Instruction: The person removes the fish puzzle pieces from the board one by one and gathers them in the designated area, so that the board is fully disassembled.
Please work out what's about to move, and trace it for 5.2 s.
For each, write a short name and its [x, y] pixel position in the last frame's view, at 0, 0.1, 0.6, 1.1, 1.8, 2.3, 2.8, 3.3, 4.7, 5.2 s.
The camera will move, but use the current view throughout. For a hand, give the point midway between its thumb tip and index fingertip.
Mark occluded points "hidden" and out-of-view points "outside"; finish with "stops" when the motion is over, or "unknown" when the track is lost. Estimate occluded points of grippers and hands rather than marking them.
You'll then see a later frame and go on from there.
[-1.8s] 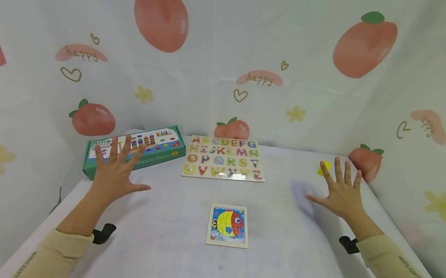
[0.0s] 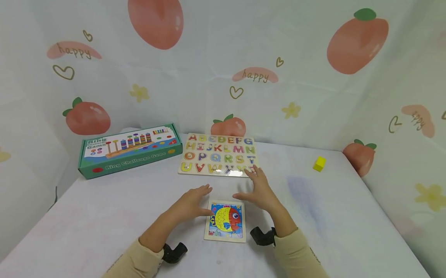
right hand: [238, 183] [231, 187] [215, 207] [212, 212] [212, 209] [212, 209] [212, 210] [212, 209] [215, 205] [224, 200]

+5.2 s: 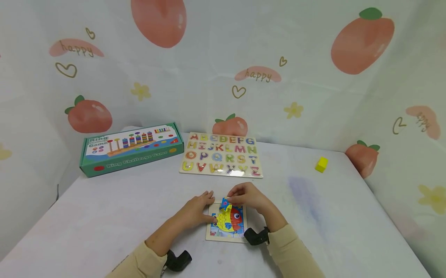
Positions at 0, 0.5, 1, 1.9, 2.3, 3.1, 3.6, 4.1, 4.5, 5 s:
blue and yellow corner puzzle piece: [225, 205] [248, 199] [258, 199] stops
right hand: [225, 200] [247, 195] [257, 194] [256, 197] [257, 196] [246, 195] [225, 203] [225, 210] stops

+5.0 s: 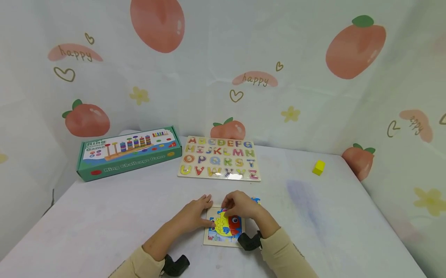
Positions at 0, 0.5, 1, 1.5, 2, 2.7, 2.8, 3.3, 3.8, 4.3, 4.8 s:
yellow and red edge puzzle piece: [224, 214] [224, 214] [224, 214] [224, 214] [224, 214] [225, 213] [225, 213] [226, 211] [242, 206] [261, 202] [271, 202]
right hand: [221, 214] [221, 214] [220, 213] [220, 213] [220, 212] [222, 210] [222, 210] [223, 208] [240, 203] [259, 200] [272, 200]

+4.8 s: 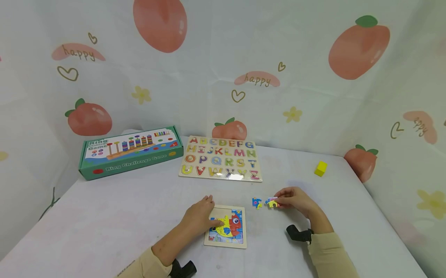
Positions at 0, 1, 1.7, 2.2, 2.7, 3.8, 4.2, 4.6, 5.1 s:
right hand: [273, 201] [273, 203] [273, 202] [268, 199] [243, 208] [234, 217] [233, 216] [233, 213] [236, 212]

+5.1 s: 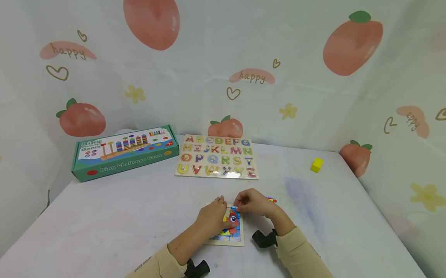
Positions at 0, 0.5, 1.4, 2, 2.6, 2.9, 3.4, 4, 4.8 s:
blue and red corner puzzle piece: [234, 212] [237, 209] [273, 198] [283, 200] [284, 201] stops
right hand: [233, 210] [235, 207] [272, 194] [283, 198] stops

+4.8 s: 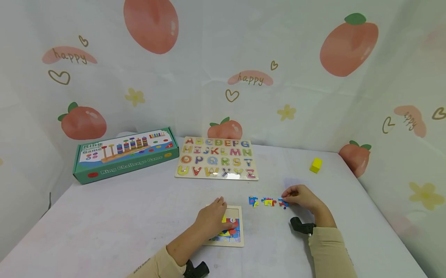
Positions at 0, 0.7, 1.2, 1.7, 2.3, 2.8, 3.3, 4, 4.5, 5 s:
fish tail puzzle piece: hidden hidden [212, 224] [212, 224] [212, 224] [212, 224] [212, 224] [212, 223] [215, 219] [234, 218]
left hand: [229, 218] [224, 216] [210, 220] stops
right hand: [281, 200] [277, 194] [260, 195] [235, 202] [211, 214] [209, 225] [209, 224] [210, 222] [212, 217] [231, 217]

